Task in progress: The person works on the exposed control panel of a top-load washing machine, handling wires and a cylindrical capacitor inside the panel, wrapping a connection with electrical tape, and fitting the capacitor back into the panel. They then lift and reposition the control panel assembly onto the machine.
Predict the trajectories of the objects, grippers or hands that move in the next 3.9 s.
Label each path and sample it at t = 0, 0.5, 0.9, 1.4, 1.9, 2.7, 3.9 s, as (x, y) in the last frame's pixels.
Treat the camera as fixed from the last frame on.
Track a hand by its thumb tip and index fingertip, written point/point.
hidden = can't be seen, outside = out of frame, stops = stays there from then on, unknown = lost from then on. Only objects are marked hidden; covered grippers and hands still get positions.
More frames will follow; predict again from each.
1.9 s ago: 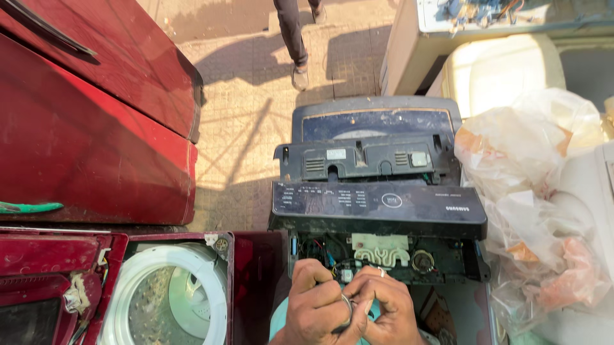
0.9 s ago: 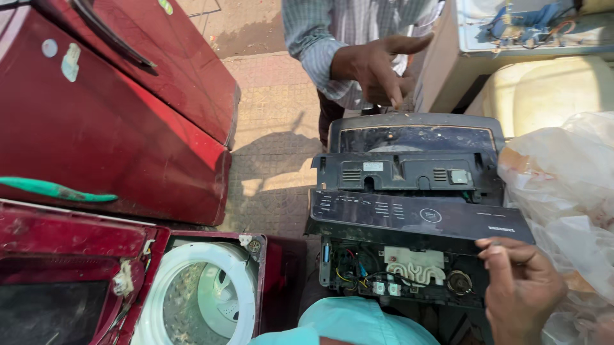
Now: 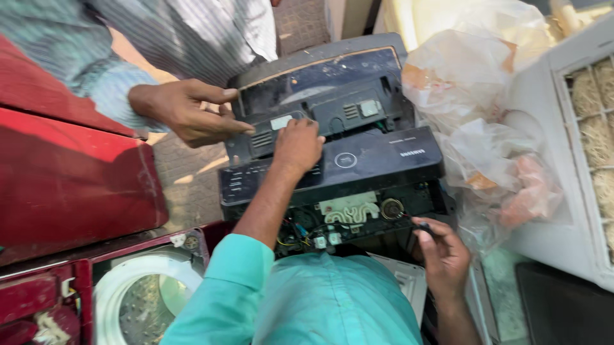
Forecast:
roll of black electrical tape: (326, 139) (306, 134) (306, 134) (306, 134) (306, 134) (306, 134) hidden
left hand: (324, 140)/(316, 126) (347, 228)/(342, 231) (320, 257)/(323, 263) (327, 277)/(329, 282) (330, 283)/(323, 283) (304, 243)/(295, 238) (313, 236)/(303, 228)
right hand: (424, 234)/(424, 224) (350, 250)/(345, 221) (337, 279)/(320, 253) (359, 251)/(340, 233) (341, 276)/(338, 277) (341, 248)/(340, 247) (322, 225)/(325, 221)

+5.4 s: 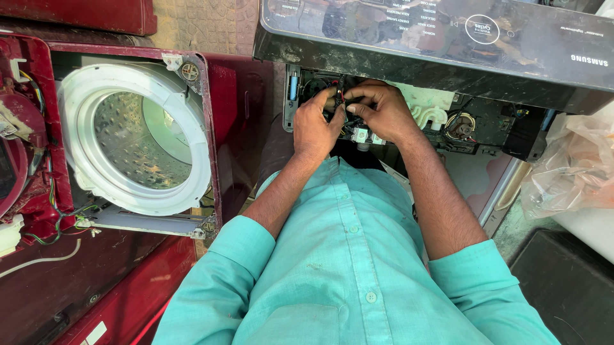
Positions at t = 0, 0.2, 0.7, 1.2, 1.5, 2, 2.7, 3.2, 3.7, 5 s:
left hand: (343, 108)/(335, 89) (344, 111)/(337, 91) (340, 112)/(339, 95) (346, 113)/(347, 101) (344, 106)/(345, 98) (344, 99)/(349, 94) (342, 101)/(345, 93) (350, 101)/(342, 96) (350, 98)/(346, 91) (346, 100)/(347, 90)
right hand: (345, 107)/(343, 96) (344, 106)/(344, 97) (348, 98)/(347, 95) (351, 95)/(350, 92) (350, 94)/(350, 91) (349, 95)/(346, 91) (348, 97)/(352, 92) (355, 98)/(355, 91) (357, 98)/(359, 92) (356, 87)/(360, 88)

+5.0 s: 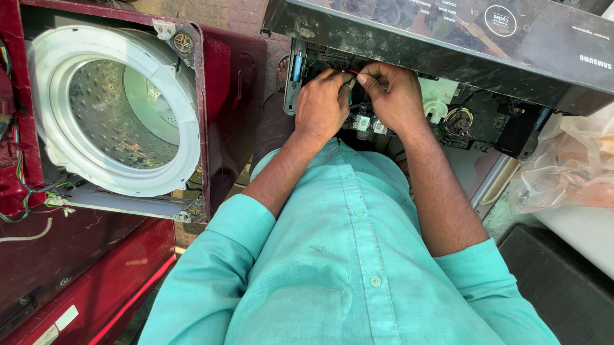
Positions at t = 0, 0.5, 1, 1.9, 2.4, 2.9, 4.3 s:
left hand: (347, 88)/(348, 78) (353, 86)/(346, 82) (366, 84)/(334, 68) (348, 81)/(339, 79) (358, 88)/(357, 81) (355, 90)/(355, 81) (358, 84)/(351, 82)
right hand: (358, 75)/(361, 76) (359, 82)/(359, 79) (364, 98)/(363, 72) (366, 87)/(369, 80) (367, 95)/(371, 92) (365, 85)/(359, 89) (362, 83)/(365, 81)

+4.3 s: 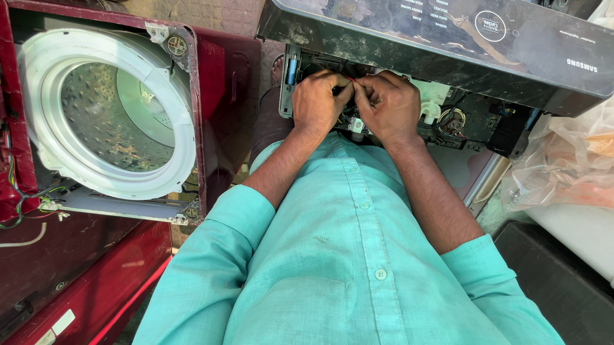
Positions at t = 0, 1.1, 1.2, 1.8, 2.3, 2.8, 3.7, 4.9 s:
left hand: (353, 85)/(346, 83) (351, 99)/(350, 81) (350, 94)/(350, 83) (350, 102)/(354, 86) (359, 97)/(352, 87) (351, 93)/(350, 85) (352, 83)/(350, 79) (347, 91)/(345, 83)
right hand: (357, 85)/(359, 82) (355, 87)/(359, 87) (355, 88)/(359, 87) (359, 90)/(363, 93) (379, 103)/(361, 89) (351, 71)/(353, 73) (367, 83)/(365, 74) (367, 89)/(354, 83)

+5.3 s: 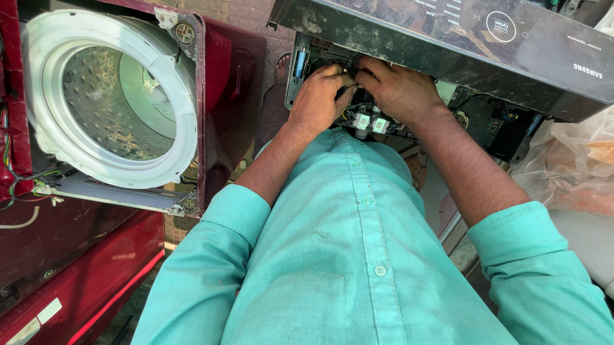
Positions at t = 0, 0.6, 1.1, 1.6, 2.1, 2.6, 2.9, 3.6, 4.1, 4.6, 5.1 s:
left hand: (353, 90)/(351, 84) (351, 92)/(353, 82) (349, 98)/(351, 77) (310, 108)/(317, 98) (311, 83)/(312, 54) (270, 100)/(271, 83) (269, 118)/(271, 105) (279, 133)/(284, 122) (285, 138)/(292, 128) (313, 107)/(322, 100) outside
right hand: (372, 85)/(361, 76) (364, 89)/(362, 83) (360, 89)/(360, 80) (366, 82)/(360, 75) (400, 96)/(399, 87) (404, 107)/(402, 98) (415, 133)/(413, 124) (356, 200)/(355, 193) (351, 198)/(350, 191) (385, 154)/(384, 144) (408, 155)/(408, 145)

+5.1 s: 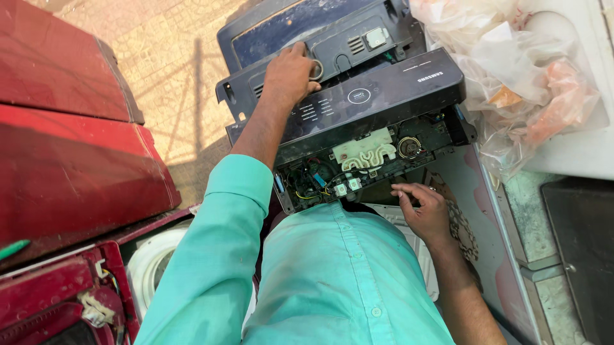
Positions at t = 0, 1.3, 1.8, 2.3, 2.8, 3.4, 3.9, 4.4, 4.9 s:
roll of black electrical tape: (315, 70) (368, 247) (364, 240) (361, 251) (358, 261) (365, 258) (391, 236) (366, 204) (351, 201)
bundle of red and black wires: (315, 174) (315, 174) (315, 174) (315, 174) (315, 174) (315, 174) (309, 176) (338, 184) (339, 194)
left hand: (316, 88)/(312, 71) (354, 260)/(355, 237) (348, 252)/(350, 239) (339, 243)/(340, 233) (345, 261)/(346, 253) (353, 242)/(348, 233) (339, 185)/(347, 179) (333, 194)/(337, 185) (333, 195)/(340, 175)
right hand: (401, 193)/(395, 186) (354, 265)/(371, 250) (353, 254)/(366, 241) (352, 268)/(364, 253) (350, 279)/(360, 262) (365, 270)/(376, 274) (395, 245)/(396, 252) (369, 210)/(364, 213) (355, 204)/(352, 207)

